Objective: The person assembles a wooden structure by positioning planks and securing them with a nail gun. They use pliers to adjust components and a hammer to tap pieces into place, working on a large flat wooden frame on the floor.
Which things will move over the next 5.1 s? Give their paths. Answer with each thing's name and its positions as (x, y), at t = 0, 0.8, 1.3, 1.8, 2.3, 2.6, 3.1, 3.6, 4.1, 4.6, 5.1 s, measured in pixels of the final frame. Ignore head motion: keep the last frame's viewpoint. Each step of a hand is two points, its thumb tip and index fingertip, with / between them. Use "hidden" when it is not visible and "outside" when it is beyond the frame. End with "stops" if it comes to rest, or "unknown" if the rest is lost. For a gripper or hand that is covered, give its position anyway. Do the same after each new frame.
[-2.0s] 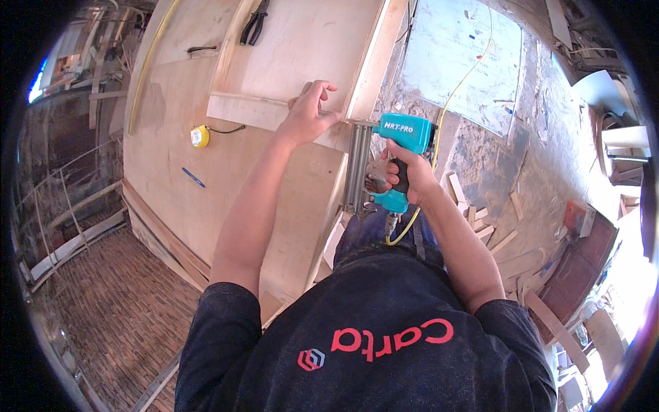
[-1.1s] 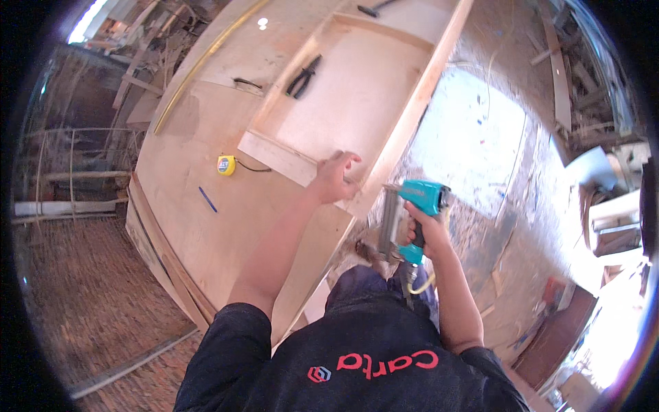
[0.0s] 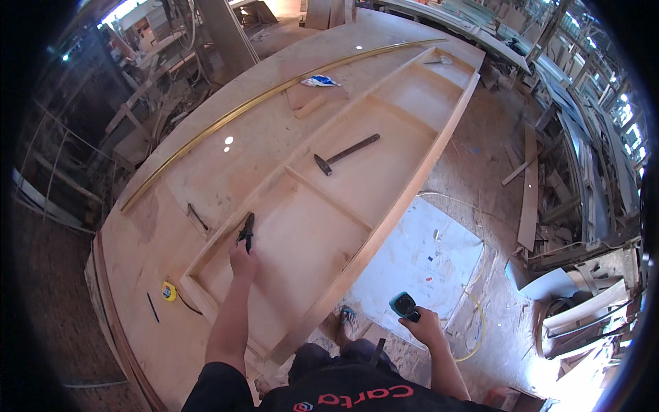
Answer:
teal pneumatic nail gun: (406, 308) (377, 339) (229, 387) (183, 352) (186, 364) stops
black pliers: (247, 231) (180, 342) (179, 354) (181, 371) (181, 371) (181, 371) hidden hidden hidden hidden hidden
left hand: (251, 250)/(243, 241) (190, 351)/(185, 348) (183, 362)/(176, 359) (167, 389)/(159, 385) (194, 350)/(186, 344) (292, 290)/(285, 282) (420, 193)/(418, 187) (459, 126)/(451, 121) (435, 137)/(428, 130) (437, 139)/(434, 135) (453, 143)/(447, 139)
right hand: (400, 321)/(410, 312) (383, 350)/(382, 335) (256, 398)/(245, 378) (199, 375)/(184, 352) (294, 390)/(286, 382) (416, 328)/(413, 317) (489, 278)/(488, 273) (488, 311)/(489, 316) (536, 192)/(534, 194) (495, 112)/(494, 112) (483, 83)/(481, 82)

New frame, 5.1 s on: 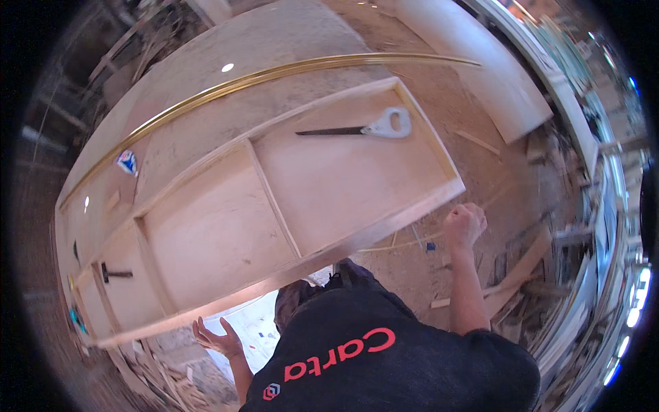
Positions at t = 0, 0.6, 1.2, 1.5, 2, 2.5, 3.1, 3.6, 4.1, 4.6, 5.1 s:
hammer with dark handle: (116, 274) (116, 274) (116, 274) (116, 274) (113, 278) (106, 271) (109, 210) (103, 236) stops
hand saw with white handle: (362, 129) (363, 130) (239, 116) stops
long wooden frame panel: (206, 235) (206, 235) (206, 235) (206, 235) (206, 235) (206, 235) (206, 235) (176, 250) (171, 257) (127, 280) (135, 248)
left hand: (220, 318)/(198, 317) (283, 360)/(276, 365) (273, 355)/(270, 362) (213, 353)/(223, 350) (141, 326)/(163, 341) (148, 327)/(159, 334) (151, 326)/(161, 337) (143, 321)/(160, 322) (140, 334)/(146, 334) (74, 342)/(83, 345) (87, 320)/(95, 313)
right hand: (452, 211)/(452, 205) (395, 137)/(390, 125) (263, 107)/(258, 99) (198, 197)/(197, 194) (143, 275)/(135, 263) (137, 262)/(139, 259) (164, 192)/(155, 179) (217, 302)/(219, 288) (225, 296)/(237, 289) (147, 308)/(155, 304) (96, 297)/(96, 290)

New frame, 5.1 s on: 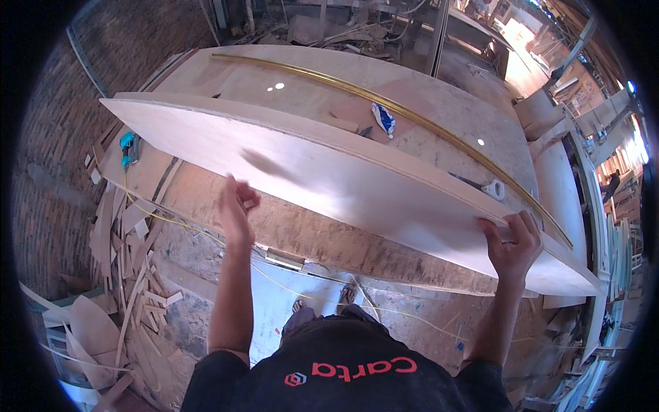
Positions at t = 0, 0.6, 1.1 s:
long wooden frame panel: (345, 183) (345, 173) (354, 173)
left hand: (228, 178)/(247, 184) (277, 238)/(302, 249) (295, 256)/(309, 258)
right hand: (478, 223)/(506, 227) (541, 235)/(555, 250) (548, 196)/(562, 218)

